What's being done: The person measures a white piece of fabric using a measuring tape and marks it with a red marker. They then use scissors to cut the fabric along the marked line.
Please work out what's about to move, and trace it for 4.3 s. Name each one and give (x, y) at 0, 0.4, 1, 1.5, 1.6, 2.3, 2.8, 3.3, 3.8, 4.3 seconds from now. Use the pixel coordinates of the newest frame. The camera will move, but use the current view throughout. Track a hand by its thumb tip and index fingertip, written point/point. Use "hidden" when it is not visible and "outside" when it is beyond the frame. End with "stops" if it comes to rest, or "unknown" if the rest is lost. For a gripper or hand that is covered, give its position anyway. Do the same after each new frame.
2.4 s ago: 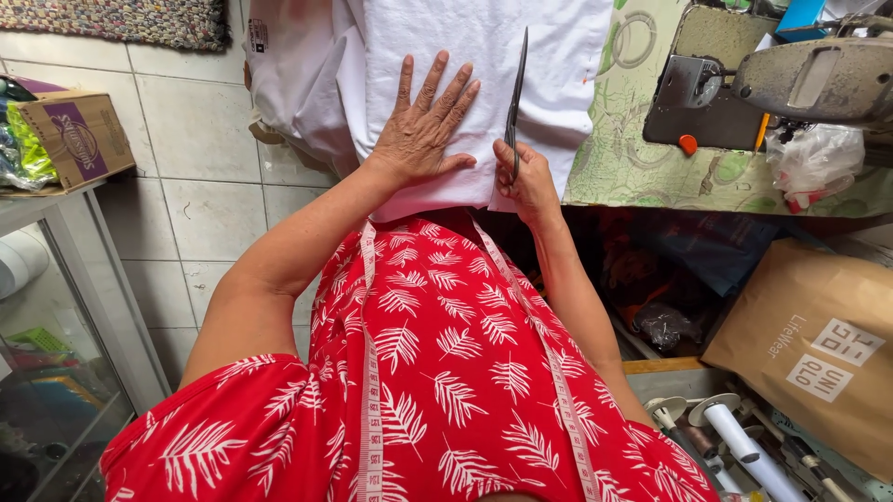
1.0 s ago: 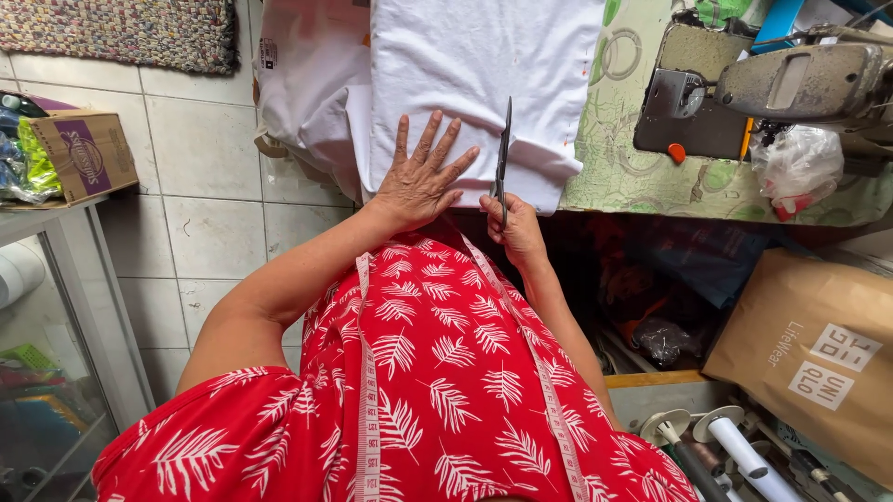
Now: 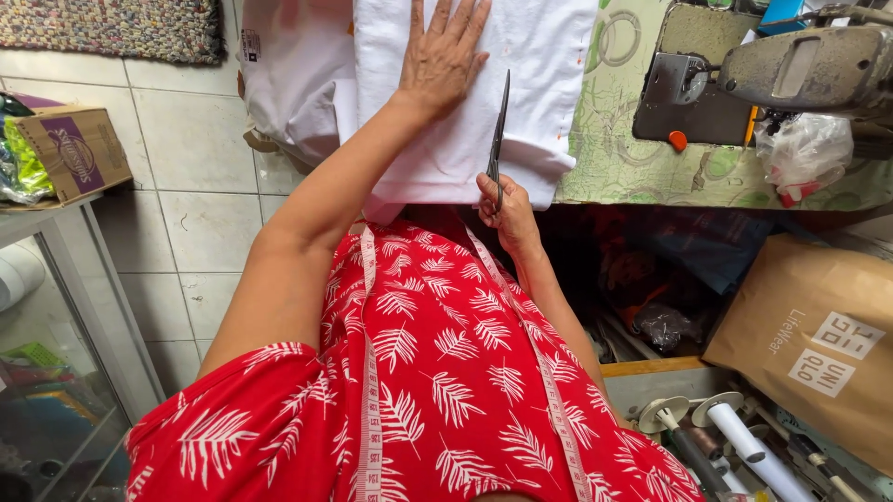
dark metal scissors: (497, 148) (495, 148) (496, 129) (500, 114) (500, 109) (503, 92) (500, 97) (504, 77) (506, 59) (504, 58)
right hand: (478, 179)/(489, 192) (474, 182)/(486, 195) (474, 162)/(489, 176) (484, 145)/(495, 164) (482, 141)/(496, 158) (485, 123)/(497, 144) (480, 130)/(492, 144) (482, 111)/(502, 126) (490, 88)/(502, 115) (480, 94)/(505, 111)

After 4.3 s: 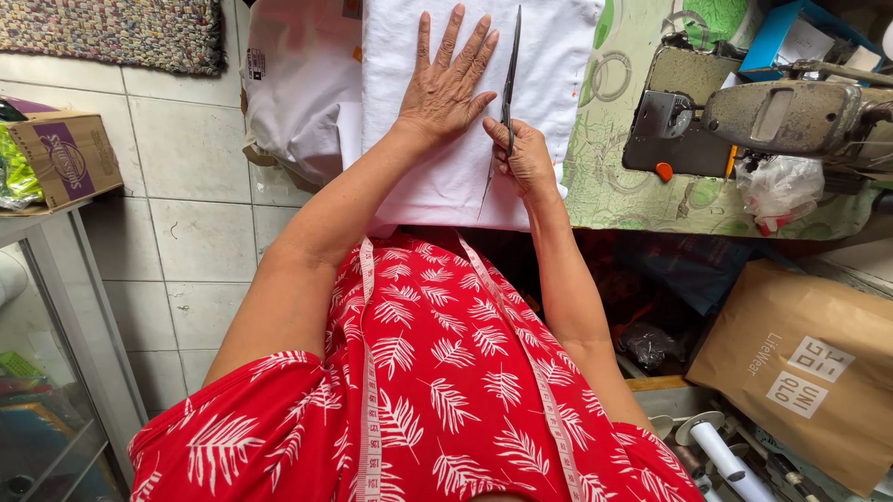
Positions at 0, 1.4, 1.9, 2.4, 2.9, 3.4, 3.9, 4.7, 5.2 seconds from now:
dark metal scissors: (508, 89) (501, 137) (499, 129) (500, 111) (500, 111) (501, 92) (501, 95) (501, 78) (505, 56)
white fabric piece: (473, 113) (467, 99) (467, 92) (469, 95) (469, 93) (470, 90) (467, 85) (468, 73) (469, 71)
left hand: (503, 94)/(498, 31) (476, 65)/outside (487, 21)/outside (487, 21)/outside (488, 20)/outside (487, 19)/outside (490, 18)/outside outside outside
right hand: (484, 122)/(507, 139) (482, 172)/(500, 184) (482, 164)/(495, 175) (488, 144)/(500, 161) (480, 147)/(498, 158) (484, 125)/(498, 142) (480, 131)/(499, 144) (480, 115)/(499, 125) (486, 86)/(507, 106)

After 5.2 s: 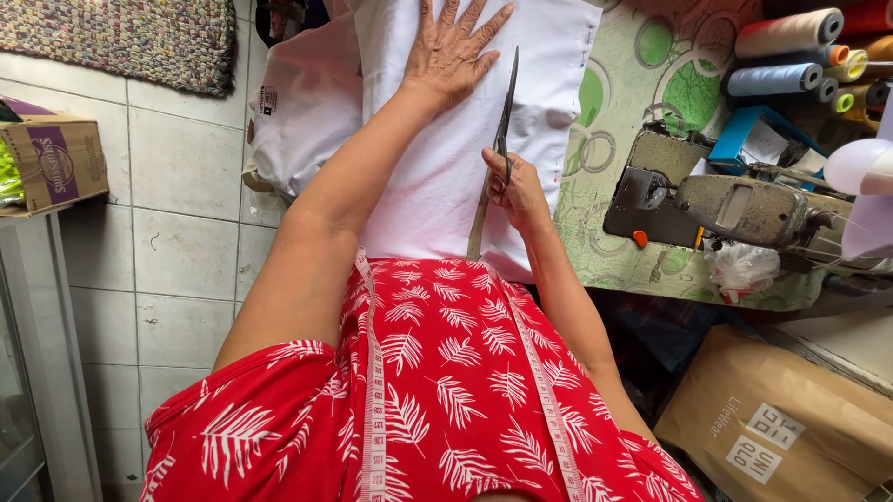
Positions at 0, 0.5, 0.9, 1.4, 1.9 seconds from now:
dark metal scissors: (504, 125) (502, 127) (505, 109) (509, 90) (506, 92)
left hand: (499, 52)/(510, 4) (498, 51)/(508, 3) (500, 53)/outside (500, 54)/outside (504, 39)/outside
right hand: (484, 150)/(501, 169) (482, 153)/(497, 166) (482, 137)/(505, 154) (491, 114)/(505, 138) (485, 121)/(503, 137)

